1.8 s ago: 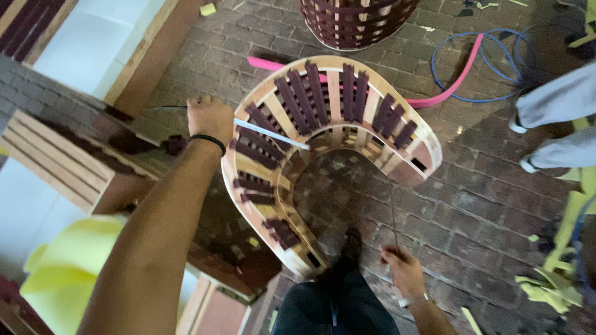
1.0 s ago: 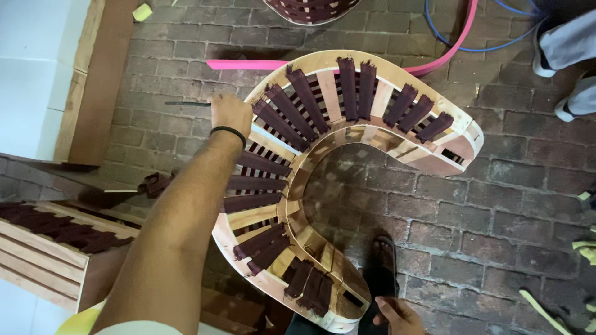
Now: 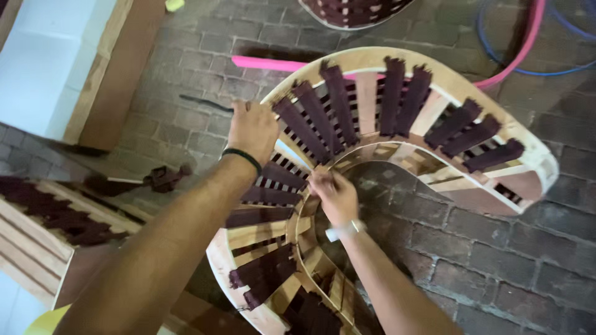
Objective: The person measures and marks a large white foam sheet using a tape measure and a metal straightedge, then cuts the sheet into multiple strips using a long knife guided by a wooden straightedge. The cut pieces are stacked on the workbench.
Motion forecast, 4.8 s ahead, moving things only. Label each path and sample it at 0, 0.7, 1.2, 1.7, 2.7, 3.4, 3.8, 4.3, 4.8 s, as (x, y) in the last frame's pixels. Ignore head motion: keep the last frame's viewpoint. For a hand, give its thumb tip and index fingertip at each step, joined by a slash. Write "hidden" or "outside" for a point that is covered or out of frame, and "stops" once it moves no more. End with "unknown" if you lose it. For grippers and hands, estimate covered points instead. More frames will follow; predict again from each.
tape measure: (289, 154) (279, 137) (272, 124) (305, 147) (472, 277) outside outside hidden outside
long thin steel ruler blade: hidden (300, 89) (303, 90) (337, 163) outside outside outside hidden hidden
left hand: (267, 129)/(264, 122) (276, 126)/(270, 113) (254, 96)/(250, 98) (250, 100)/(247, 102) (351, 284)/(349, 276) outside outside outside outside
right hand: (315, 183)/(314, 175) (283, 128)/(285, 125) (286, 134)/(288, 133) (321, 189)/(321, 190) outside outside outside outside outside

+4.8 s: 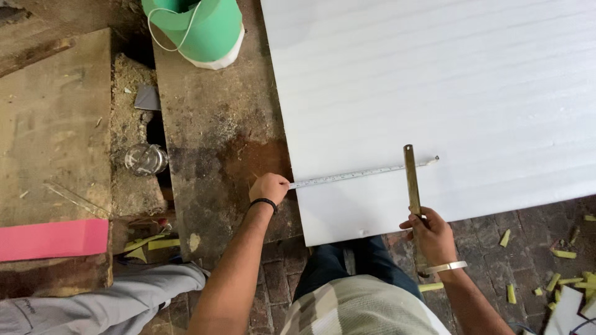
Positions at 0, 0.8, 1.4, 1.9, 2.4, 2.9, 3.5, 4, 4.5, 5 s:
tape measure: (359, 174) (351, 174) (358, 169) (348, 173) (353, 176) (350, 179) (321, 85) (326, 67) stops
long thin steel ruler blade: (413, 197) (361, 171) (415, 191) (437, 188) (442, 192) (439, 193) (406, 119) (389, 97) (399, 82) (403, 70)
left hand: (284, 182)/(288, 184) (287, 182)/(290, 182) (290, 181)/(291, 181) (287, 184)/(287, 184) (289, 183)/(289, 185) (287, 184)/(287, 185) (259, 103)/(260, 104) (266, 76)/(267, 79) (268, 79)/(269, 78) (271, 78)/(272, 80)
right hand: (412, 218)/(410, 212) (364, 186)/(367, 169) (415, 213)/(417, 204) (442, 207)/(445, 191) (445, 209)/(444, 194) (449, 213)/(449, 198) (404, 129)/(402, 125) (384, 103)/(389, 97) (396, 91)/(400, 84) (403, 79)/(408, 71)

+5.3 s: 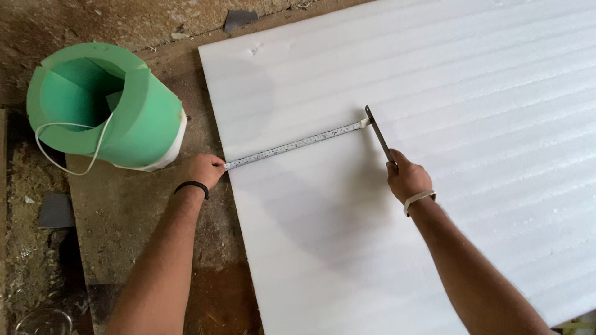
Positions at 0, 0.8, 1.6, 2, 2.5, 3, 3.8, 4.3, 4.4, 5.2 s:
tape measure: (294, 145) (298, 149) (460, 248) (455, 233) (455, 235) (451, 234) (449, 234) (441, 230) (441, 227) (409, 115)
long thin steel ruler blade: (386, 151) (387, 156) (511, 278) (508, 290) (537, 284) (573, 264) (537, 240) (554, 255) (535, 246) (457, 214)
left hand: (223, 167)/(224, 166) (220, 168)/(221, 167) (382, 265)/(385, 265) (380, 261)/(382, 260) (384, 260)/(383, 259) (382, 259)/(382, 257) (383, 262)/(382, 261) (376, 262)/(374, 260) (373, 255)/(372, 252) (338, 132)/(339, 131)
right hand: (390, 164)/(391, 152) (396, 172)/(391, 168) (511, 291)/(506, 278) (513, 303)/(505, 294) (537, 296)/(531, 284) (573, 274)/(575, 254) (549, 263)/(537, 248) (558, 270)/(559, 251) (540, 266)/(538, 245) (459, 219)/(452, 204)

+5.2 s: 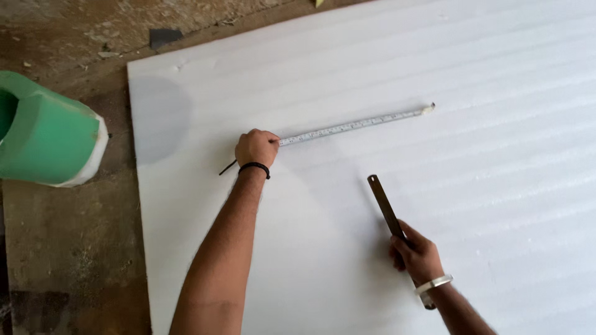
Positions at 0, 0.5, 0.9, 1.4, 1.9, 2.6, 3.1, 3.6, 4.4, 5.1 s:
tape measure: (350, 126) (350, 123) (350, 124) (346, 127) (345, 122) (409, 106) (481, 94) (487, 88) (462, 92) (457, 96)
long thin steel ruler blade: (396, 233) (391, 235) (434, 193) (442, 134) (441, 140) (485, 199) (459, 214) (488, 199) (560, 106) (559, 113)
left hand: (276, 141)/(278, 140) (274, 141)/(276, 142) (273, 141)/(275, 140) (272, 143)/(271, 143) (270, 141)/(269, 140) (332, 122)/(329, 120) (399, 103)/(399, 103) (402, 101)/(403, 102) (390, 105)/(387, 106) (387, 107)/(384, 105)
right hand: (394, 238)/(394, 221) (388, 243)/(388, 226) (431, 196)/(435, 179) (441, 149)/(440, 134) (448, 156)/(443, 143) (480, 200)/(474, 197) (455, 207)/(447, 207) (488, 194)/(484, 181) (563, 122)/(561, 112) (571, 123)/(563, 119)

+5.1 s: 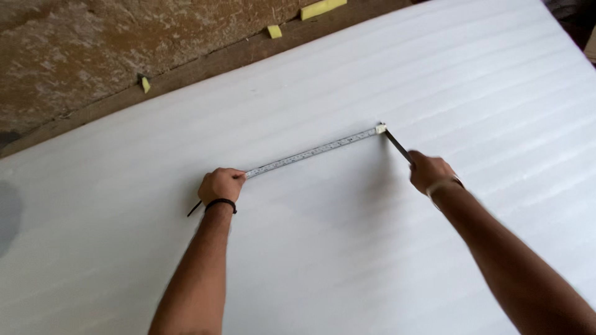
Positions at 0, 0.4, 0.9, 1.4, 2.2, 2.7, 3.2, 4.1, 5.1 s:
tape measure: (312, 153) (318, 151) (344, 226) (373, 293) (372, 300) (363, 304) (364, 305) outside outside
long thin steel ruler blade: (403, 153) (419, 165) (454, 303) outside (481, 325) (455, 290) (458, 302) (418, 318) outside
left hand: (247, 175)/(245, 173) (248, 174)/(246, 173) (272, 258)/(269, 255) (290, 304)/(293, 303) (289, 317)/(289, 314) (284, 330)/(284, 328) (281, 329)/(282, 326) outside outside
right hand: (413, 162)/(410, 157) (432, 179)/(428, 172) (450, 309)/(450, 291) outside outside/(480, 316) (464, 311)/(460, 292) (467, 317)/(459, 300) (415, 321)/(408, 310) outside

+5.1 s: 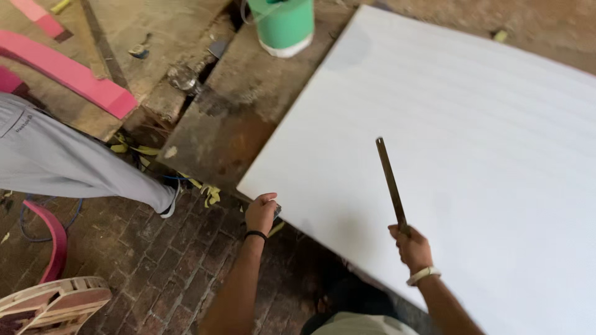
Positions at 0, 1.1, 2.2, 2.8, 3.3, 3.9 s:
tape measure: (277, 209) (267, 108) stops
long thin steel ruler blade: (396, 201) (286, 125) (228, 117) (307, 189) (393, 267) (365, 254)
long wooden straightedge: (86, 33) (86, 33) (85, 28) (217, 119) (422, 188) (400, 149)
left hand: (273, 199)/(274, 192) (200, 91)/(197, 83) (177, 146)/(179, 151) (285, 307)/(279, 280) (298, 184)/(289, 160) (301, 185)/(302, 176)
right hand: (391, 232)/(389, 230) (282, 148)/(283, 148) (231, 143)/(230, 143) (264, 210)/(262, 201) (373, 314)/(372, 310) (350, 288)/(349, 284)

